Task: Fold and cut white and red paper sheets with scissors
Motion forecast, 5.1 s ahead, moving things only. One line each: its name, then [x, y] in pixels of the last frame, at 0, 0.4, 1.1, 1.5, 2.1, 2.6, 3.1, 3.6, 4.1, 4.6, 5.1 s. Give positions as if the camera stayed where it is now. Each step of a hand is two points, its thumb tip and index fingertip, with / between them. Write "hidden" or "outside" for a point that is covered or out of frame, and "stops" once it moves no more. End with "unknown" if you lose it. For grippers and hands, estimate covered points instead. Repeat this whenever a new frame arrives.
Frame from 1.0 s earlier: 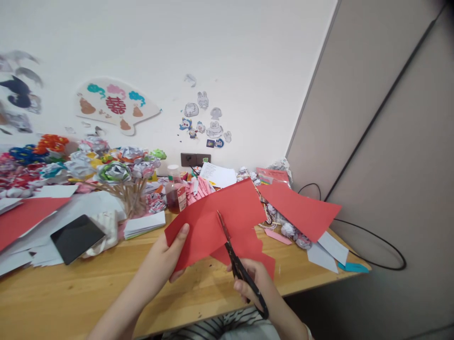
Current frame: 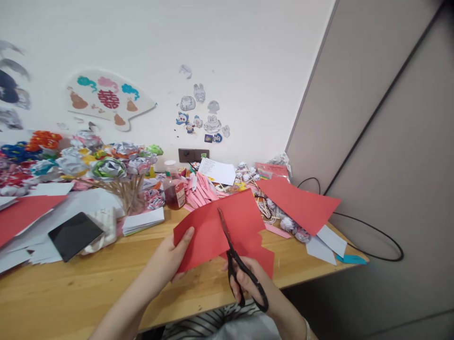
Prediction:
black-handled scissors: [233, 253] [235, 255] [236, 253] [236, 254] [234, 254] [234, 251] [268, 231] [271, 236] stops
stack of red paper sheets: [202, 235] [204, 237] [206, 239] [208, 243] [207, 244] [207, 244] [178, 240] [175, 238] [177, 239] [190, 241] [197, 244]
red paper piece: hidden hidden [235, 221] [233, 224] [233, 226] [238, 234] [238, 234] [238, 234] [231, 236] [240, 219] hidden
left hand: [198, 227]/[195, 240] [199, 230]/[199, 247] [201, 233]/[200, 249] [205, 237]/[204, 257] [206, 238]/[205, 259] [206, 239]/[207, 260] [180, 235]/[182, 252] [178, 235]/[181, 251] [179, 235]/[181, 254] [191, 236]/[195, 261] [199, 246]/[198, 240]
right hand: [236, 272]/[226, 271] [233, 273]/[229, 273] [233, 265]/[228, 271] [232, 261]/[230, 272] [228, 259]/[228, 269] [224, 253]/[229, 264] [280, 246]/[276, 232] [222, 254]/[235, 230] [225, 255]/[232, 235] [241, 232]/[237, 222] [200, 275]/[202, 241]

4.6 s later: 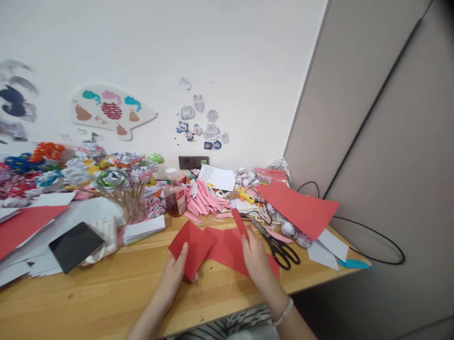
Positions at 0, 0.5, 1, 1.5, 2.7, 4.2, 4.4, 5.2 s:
stack of red paper sheets: [192, 248] [198, 252] [205, 264] [208, 261] [213, 246] [214, 252] [214, 263] [216, 260]
left hand: [192, 244]/[197, 269] [200, 254]/[199, 248] [208, 258]/[204, 252] [192, 244]/[200, 247] [199, 232]/[203, 242] [210, 247]/[214, 246] [210, 252]/[218, 249] [213, 248]/[215, 244]
right hand: [242, 239]/[237, 228] [202, 283]/[204, 249] [222, 245]/[221, 248] [224, 240]/[223, 251] [214, 243]/[215, 231] [225, 252]/[217, 243] [227, 257]/[219, 247] [224, 248]/[221, 242]

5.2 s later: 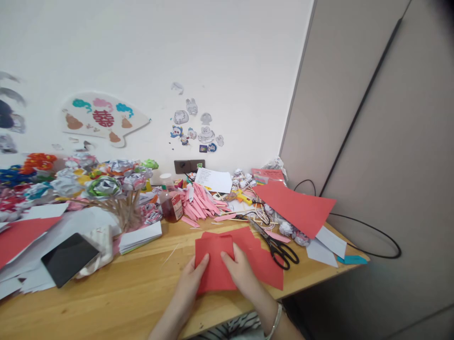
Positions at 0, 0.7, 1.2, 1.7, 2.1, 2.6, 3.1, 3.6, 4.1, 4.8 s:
stack of red paper sheets: [215, 264] [212, 271] [217, 273] [221, 272] [221, 272] [221, 266] [219, 266] [223, 271] [222, 265] [231, 275]
left hand: [211, 252]/[214, 249] [213, 255]/[220, 259] [218, 257]/[223, 266] [219, 263]/[222, 265] [218, 264]/[219, 266] [237, 290]/[228, 273] [236, 291]/[227, 279] [240, 300]/[237, 286] [237, 298]/[233, 284] [241, 305]/[235, 287]
right hand: [222, 252]/[220, 246] [215, 257]/[211, 253] [217, 255]/[220, 258] [221, 252]/[227, 257] [220, 267]/[220, 266] [222, 263]/[222, 261] [220, 277]/[221, 269] [230, 255]/[231, 272] [226, 268]/[231, 287] [249, 252]/[243, 265]

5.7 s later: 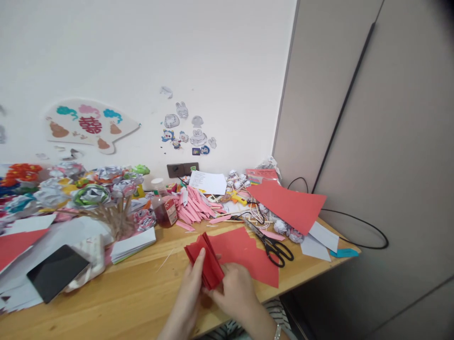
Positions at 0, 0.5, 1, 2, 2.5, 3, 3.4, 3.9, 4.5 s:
black-handled scissors: [266, 242] [266, 242] [266, 242] [266, 242] [266, 242] [263, 241] [265, 238] [227, 272] [213, 269]
stack of red paper sheets: [205, 261] [212, 261] [215, 273] [219, 275] [216, 265] [199, 245] [181, 226] [186, 224] [198, 231]
right hand: [208, 287]/[212, 274] [222, 267]/[222, 266] [222, 267]/[219, 272] [234, 254]/[227, 269] [254, 243]/[256, 247] [273, 249]/[263, 234] [275, 251]/[266, 229] [235, 309]/[223, 269] [226, 305]/[212, 271]

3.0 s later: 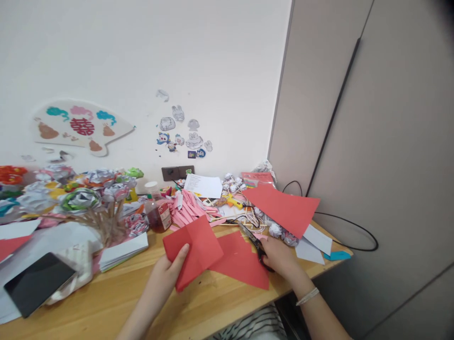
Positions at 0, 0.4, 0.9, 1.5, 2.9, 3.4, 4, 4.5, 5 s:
black-handled scissors: [258, 246] [260, 243] [219, 280] [203, 278] [200, 277] [201, 277] stops
stack of red paper sheets: [193, 251] [175, 231] [181, 230] [192, 237] [191, 238] stops
left hand: [190, 244]/[193, 251] [175, 227]/[177, 235] [176, 224]/[180, 228] [189, 230]/[192, 244] [188, 232]/[191, 246] [189, 233]/[187, 251] [191, 232]/[194, 242] [190, 232]/[195, 239] [192, 233]/[196, 239]
right hand: [269, 254]/[258, 239] [271, 256]/[262, 234] [229, 318]/[217, 276] [220, 314]/[206, 279] [218, 312]/[202, 283] [209, 316]/[204, 281] [210, 315]/[206, 285] [209, 315]/[206, 292] [210, 311]/[205, 294]

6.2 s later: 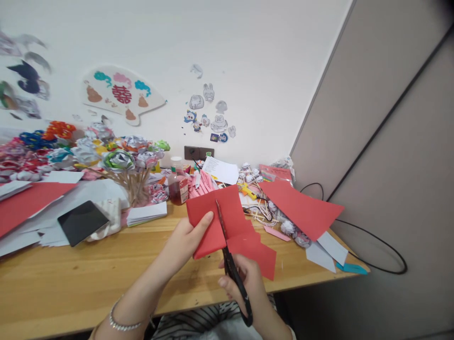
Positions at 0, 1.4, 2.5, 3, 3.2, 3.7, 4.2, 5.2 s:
black-handled scissors: [228, 254] [233, 256] [234, 250] [234, 248] [234, 245] [233, 245] [267, 230] [268, 234]
stack of red paper sheets: [209, 221] [215, 231] [217, 240] [217, 240] [219, 241] [219, 241] [199, 235] [191, 234]
narrow red paper piece: hidden [238, 221] [241, 232] [242, 232] [241, 234] [238, 223] [233, 218] hidden
left hand: [214, 212]/[217, 222] [219, 219]/[218, 234] [225, 228]/[224, 241] [226, 228]/[224, 246] [227, 229]/[224, 246] [227, 229]/[224, 247] [206, 226]/[210, 225] [189, 222]/[199, 223]
right hand: [215, 280]/[218, 271] [221, 270]/[223, 269] [224, 261]/[229, 271] [225, 255]/[229, 262] [228, 249]/[229, 267] [224, 248]/[229, 261] [266, 240]/[265, 235] unknown

